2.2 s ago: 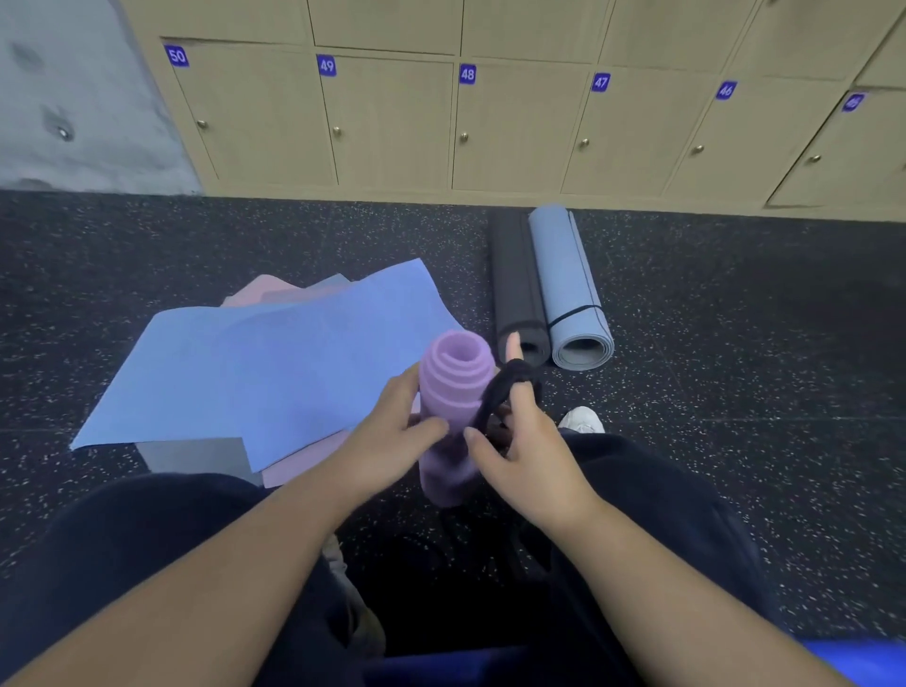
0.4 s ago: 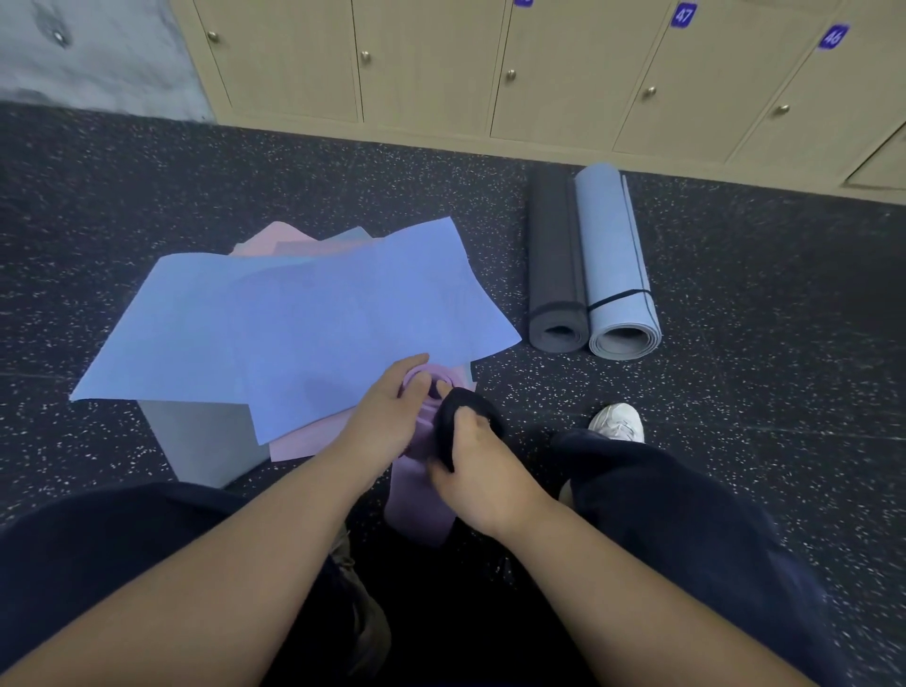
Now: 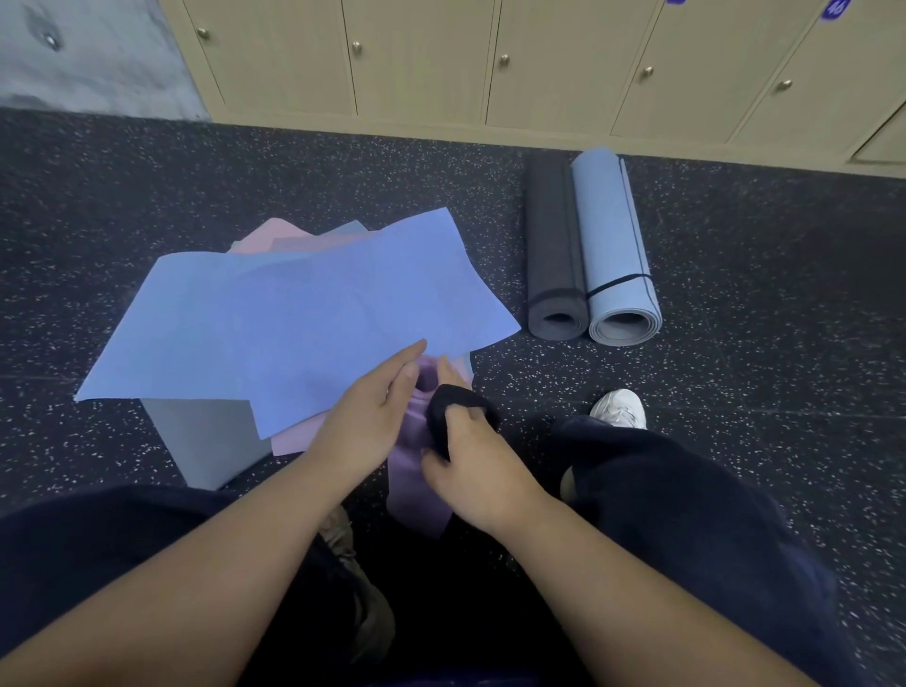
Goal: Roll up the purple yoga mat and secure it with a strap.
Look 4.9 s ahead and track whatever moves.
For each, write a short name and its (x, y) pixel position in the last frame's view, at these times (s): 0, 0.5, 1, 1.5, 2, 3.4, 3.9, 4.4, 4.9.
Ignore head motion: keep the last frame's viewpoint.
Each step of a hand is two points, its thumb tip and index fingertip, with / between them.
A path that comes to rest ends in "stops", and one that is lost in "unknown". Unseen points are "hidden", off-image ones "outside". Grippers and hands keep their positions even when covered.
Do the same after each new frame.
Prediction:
purple rolled yoga mat: (411, 456) (418, 453) (426, 454) (428, 457) (440, 459) (449, 451) (458, 461) (440, 462) (486, 397)
black elastic strap: (453, 401) (454, 389) (462, 386) (468, 377) (480, 368) (438, 378) (470, 388) (431, 402) (462, 421)
left hand: (410, 364)/(425, 338) (428, 369)/(420, 326) (432, 373)/(437, 328) (430, 387)/(434, 332) (470, 395)/(461, 346) (420, 375)/(436, 379) (463, 418)/(457, 403) (401, 378)/(422, 381) (492, 444)/(501, 363)
right hand: (423, 444)/(437, 391) (435, 426)/(435, 381) (458, 412)/(446, 402) (456, 406)/(440, 388) (481, 402)/(466, 387) (449, 391)/(488, 373) (447, 424)/(500, 386) (445, 437)/(478, 399) (492, 411)/(532, 372)

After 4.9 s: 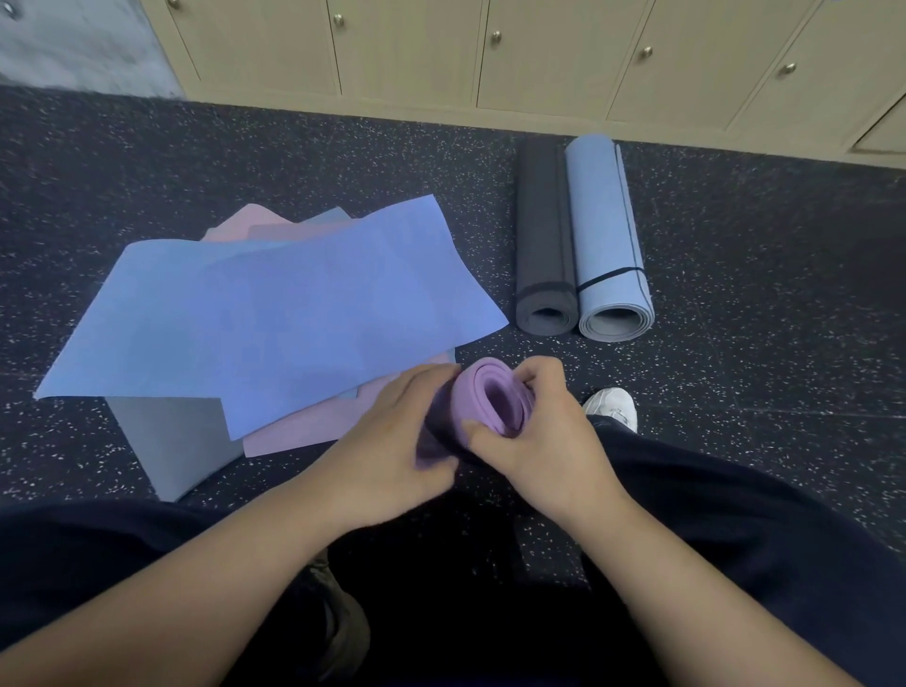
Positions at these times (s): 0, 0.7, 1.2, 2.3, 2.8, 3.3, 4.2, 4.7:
purple rolled yoga mat: (456, 411) (411, 407) (366, 368) (545, 359) (591, 254) (603, 221) (650, 230) (727, 245)
black elastic strap: (429, 436) (431, 384) (433, 355) (548, 317) (631, 261) (622, 232) (662, 245) (731, 255)
left hand: (461, 463)/(473, 372) (436, 455)/(435, 362) (381, 418)/(431, 345) (491, 308)/(531, 282) (543, 303)/(583, 272) (527, 291)/(521, 243) (557, 333)/(555, 299) (576, 349)/(575, 320)
right hand: (461, 427)/(507, 383) (440, 434)/(489, 392) (420, 445)/(443, 362) (625, 489)/(622, 411) (615, 407)/(655, 341) (601, 346)/(650, 307) (675, 314)/(719, 302) (721, 316)/(761, 318)

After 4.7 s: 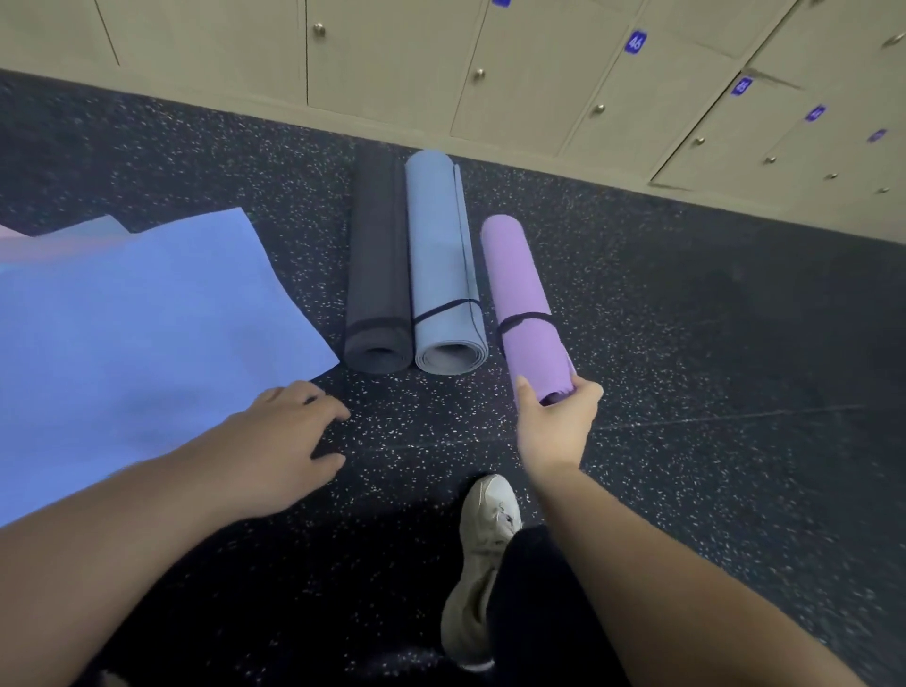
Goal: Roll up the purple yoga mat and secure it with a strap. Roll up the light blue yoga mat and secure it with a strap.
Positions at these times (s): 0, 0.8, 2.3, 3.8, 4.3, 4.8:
purple rolled yoga mat: (522, 305) (509, 362) (506, 383) stops
black elastic strap: (525, 317) (510, 383) (503, 401) stops
periwinkle blue yoga mat with pale pink underside: (120, 347) (120, 347) (102, 347) (78, 367) (105, 369) (90, 361)
left hand: (352, 445)/(360, 400) (360, 480)/(377, 453) (106, 466)/(146, 423) outside (21, 470)/(60, 409) outside/(9, 396)
right hand: (524, 378)/(561, 376) (502, 429)/(535, 424) (352, 497)/(352, 450) (175, 504)/(193, 502) (290, 532)/(258, 512) (260, 522)/(235, 489)

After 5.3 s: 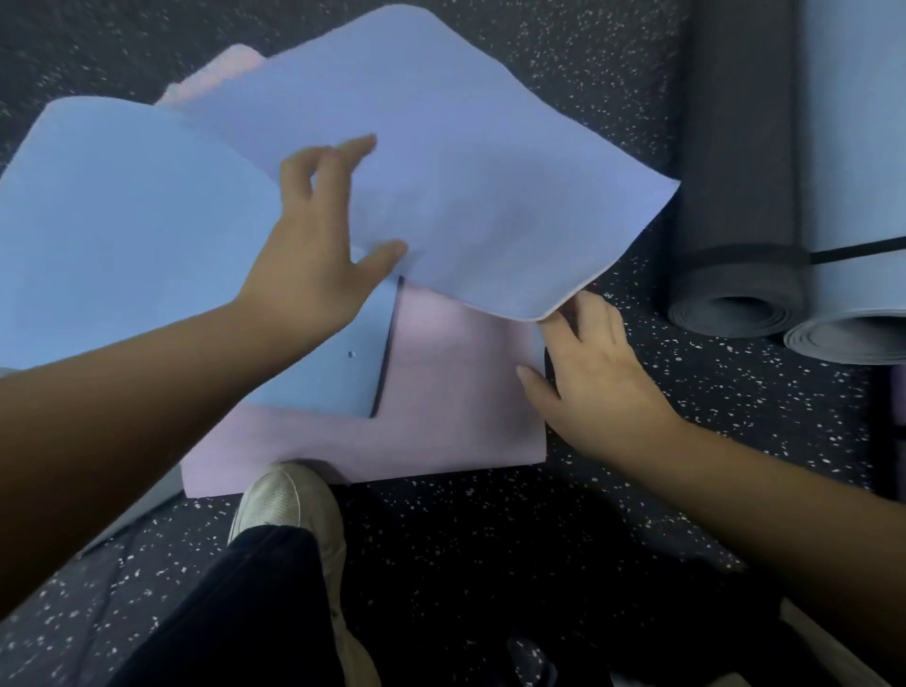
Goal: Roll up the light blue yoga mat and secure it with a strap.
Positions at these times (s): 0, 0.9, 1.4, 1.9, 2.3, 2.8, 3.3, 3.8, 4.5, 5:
periwinkle blue yoga mat with pale pink underside: (432, 170) (546, 14) outside (893, 121) (571, 174) (500, 239) (502, 243) (511, 245) (513, 244) (512, 258)
left hand: (401, 242)/(363, 138) (539, 300)/(526, 180) (718, 257)/(815, 118) (711, 190)/(809, 143) (474, 372)/(541, 344) (422, 450)/(443, 428) (413, 439)/(408, 435) (406, 406)/(433, 382) (429, 437)/(444, 374) (428, 453)/(463, 402)
right hand: (524, 366)/(530, 297) (600, 300)/(634, 200) outside (881, 360)/outside (696, 443)/(714, 370) (592, 465)/(573, 458) (593, 447)/(601, 458) (608, 465)/(613, 440) (592, 448)/(568, 383) (587, 474)/(555, 406)

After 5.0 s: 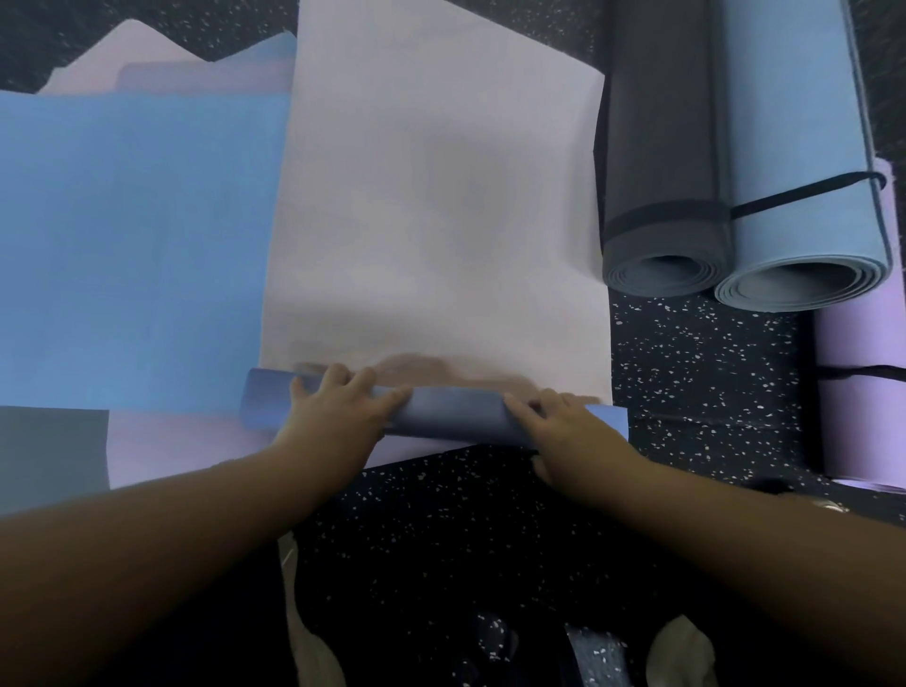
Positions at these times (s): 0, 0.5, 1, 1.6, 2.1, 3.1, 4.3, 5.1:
periwinkle blue yoga mat with pale pink underside: (442, 234) (438, 245) (439, 244) (442, 257) (442, 258) (445, 253) stops
left hand: (374, 442)/(407, 387) (369, 459)/(405, 412) (383, 422)/(411, 387) (395, 423)/(401, 416) (398, 401)/(374, 383) (365, 443)/(378, 412) (417, 387)/(427, 339) (421, 377)/(423, 341)
right hand: (533, 445)/(498, 381) (531, 480)/(493, 421) (510, 462)/(501, 414) (522, 446)/(511, 440) (525, 419)/(520, 420) (545, 427)/(534, 411) (542, 400)/(517, 375) (522, 453)/(512, 387)

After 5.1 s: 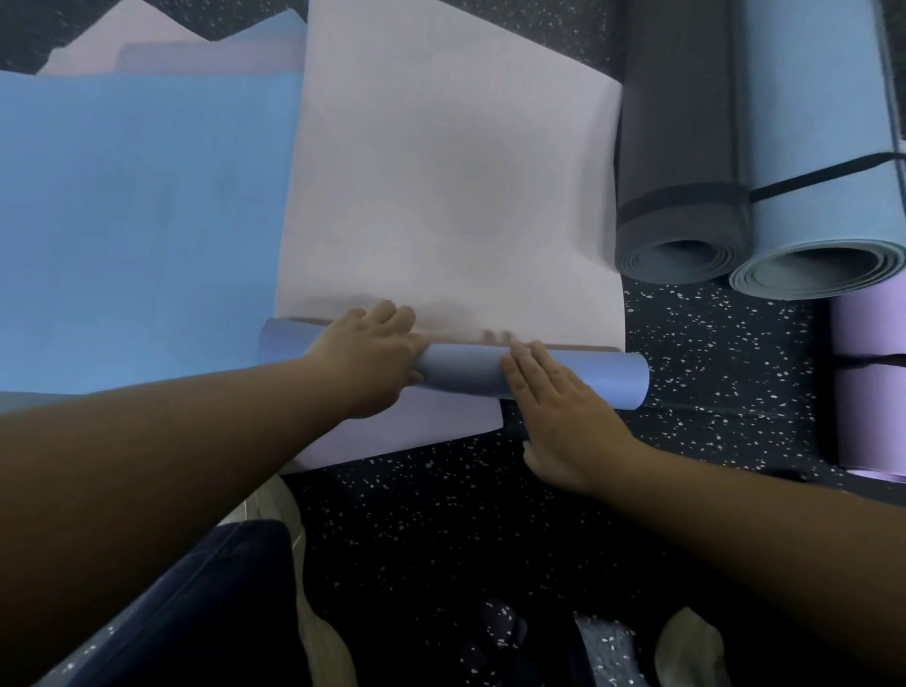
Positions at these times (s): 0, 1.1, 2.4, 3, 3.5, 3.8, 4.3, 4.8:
periwinkle blue yoga mat with pale pink underside: (453, 234) (455, 236) (459, 219) (458, 221) (459, 211) (462, 210) (461, 307) (462, 302)
left hand: (430, 364)/(432, 328) (407, 426)/(448, 371) (411, 351)/(457, 291) (392, 362)/(443, 307) (419, 315)/(460, 238) (363, 297)/(438, 246) (371, 415)/(444, 359) (458, 427)/(459, 325)
right hand: (532, 442)/(521, 375) (519, 447)/(493, 356) (521, 390)/(518, 302) (522, 414)/(514, 319) (545, 355)/(528, 276) (569, 365)/(558, 287) (588, 453)/(575, 412) (582, 460)/(565, 384)

